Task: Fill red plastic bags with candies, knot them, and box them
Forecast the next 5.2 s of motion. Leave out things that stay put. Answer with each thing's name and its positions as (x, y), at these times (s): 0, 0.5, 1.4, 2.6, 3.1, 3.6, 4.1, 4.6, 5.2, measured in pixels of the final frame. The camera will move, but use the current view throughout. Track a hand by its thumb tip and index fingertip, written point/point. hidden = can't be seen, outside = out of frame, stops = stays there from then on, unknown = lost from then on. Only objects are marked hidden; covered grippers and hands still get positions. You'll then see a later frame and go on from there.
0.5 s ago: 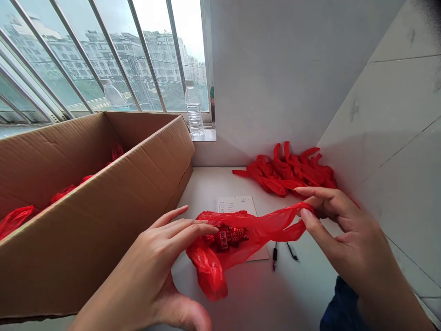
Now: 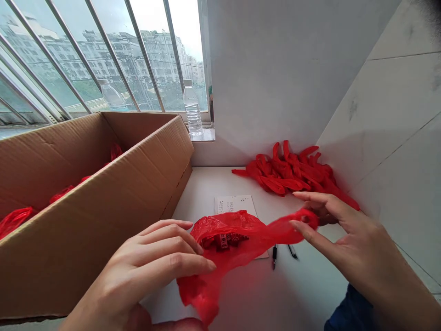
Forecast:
red plastic bag of candies: (227, 243) (230, 242) (226, 256) (224, 257) (216, 236) (229, 238) stops
left hand: outside/(217, 276) (171, 209)/(182, 232) (226, 222)/(211, 183) (226, 219)/(233, 208) (190, 197)/(190, 190) (216, 190)/(209, 168) (224, 223)/(226, 207) (227, 222)/(228, 209) (227, 223)/(230, 214)
right hand: (296, 220)/(297, 199) (306, 222)/(320, 238) (242, 201)/(222, 205) (234, 228)/(230, 230) (262, 256)/(265, 259) (259, 222)/(253, 217) (233, 222)/(229, 207) (236, 221)/(231, 208) (235, 221)/(230, 212)

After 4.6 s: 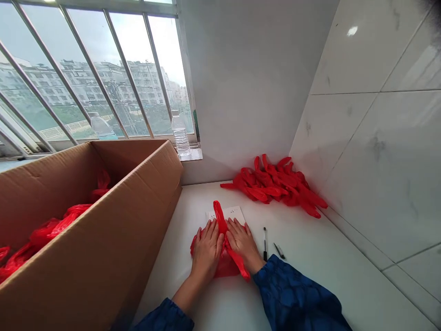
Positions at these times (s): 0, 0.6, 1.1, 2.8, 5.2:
red plastic bag of candies: (223, 252) (224, 253) (223, 253) hidden (102, 192)
left hand: (221, 235)/(221, 223) (222, 237)/(224, 228) (221, 249)/(220, 230) unknown
right hand: (230, 233)/(224, 221) (229, 234)/(224, 226) (231, 244)/(228, 228) outside/(220, 325) unknown

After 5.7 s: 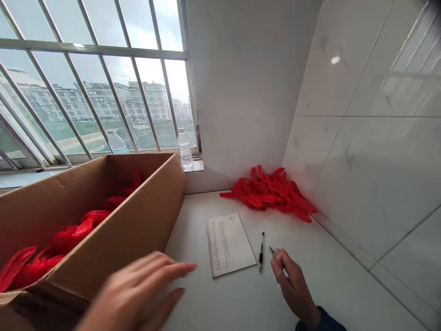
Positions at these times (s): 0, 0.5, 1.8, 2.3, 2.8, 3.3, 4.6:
red plastic bag of candies: (247, 195) (247, 195) (238, 229) (217, 256) (222, 265) (219, 257) (222, 256)
left hand: (196, 293)/(208, 277) (212, 247)/(212, 245) (204, 243)/(204, 235) (191, 250)/(192, 233) (209, 255)/(213, 245) (204, 253)/(202, 269) (211, 257)/(215, 251)
right hand: (273, 263)/(279, 278) (259, 219)/(257, 214) (256, 197)/(250, 188) (233, 256)/(218, 217) (235, 219)/(224, 210) (228, 239)/(230, 236) (224, 251)/(228, 242)

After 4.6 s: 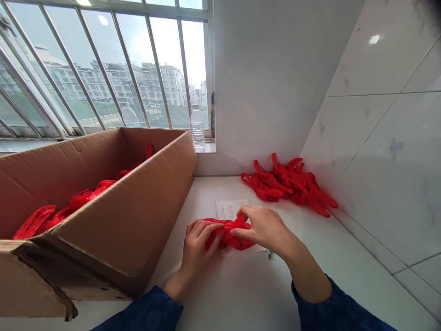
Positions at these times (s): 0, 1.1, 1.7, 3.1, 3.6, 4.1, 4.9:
red plastic bag of candies: (232, 234) (232, 234) (242, 216) (241, 217) (242, 215) (242, 216) (240, 236)
left hand: (220, 234)/(224, 228) (198, 226)/(200, 232) (208, 185)/(205, 185) unknown
right hand: (234, 229)/(239, 222) (247, 207)/(257, 216) (284, 178)/(281, 169) (288, 226)/(289, 226) (288, 226)/(289, 228) (289, 226)/(287, 223) (257, 192)/(252, 183)

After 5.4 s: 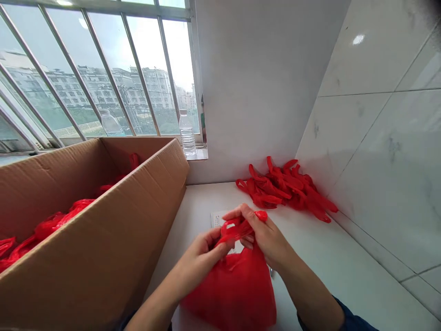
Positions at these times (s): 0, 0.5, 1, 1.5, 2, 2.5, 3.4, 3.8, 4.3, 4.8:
red plastic bag of candies: (233, 290) (232, 289) (228, 295) (228, 283) (232, 244) (224, 254) (224, 258) stops
left hand: (238, 241)/(234, 251) (234, 240)/(229, 242) (231, 237)/(240, 239) (216, 227)/(218, 226) (198, 208)/(191, 206) (211, 217)/(205, 209) (217, 248)/(218, 231) stops
right hand: (239, 207)/(220, 222) (243, 243)/(231, 245) (248, 238)/(250, 249) (255, 255)/(276, 272) (283, 248)/(315, 261) (241, 266)/(235, 218) (222, 259)/(218, 230) stops

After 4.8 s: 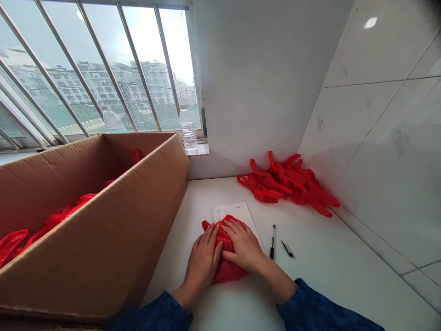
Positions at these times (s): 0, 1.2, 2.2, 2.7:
left hand: (220, 243)/(221, 226) (221, 244)/(221, 228) (203, 241)/(201, 228) (207, 242)/(206, 228)
right hand: (222, 251)/(220, 226) (222, 251)/(220, 229) (240, 232)/(242, 214) (236, 241)/(238, 226)

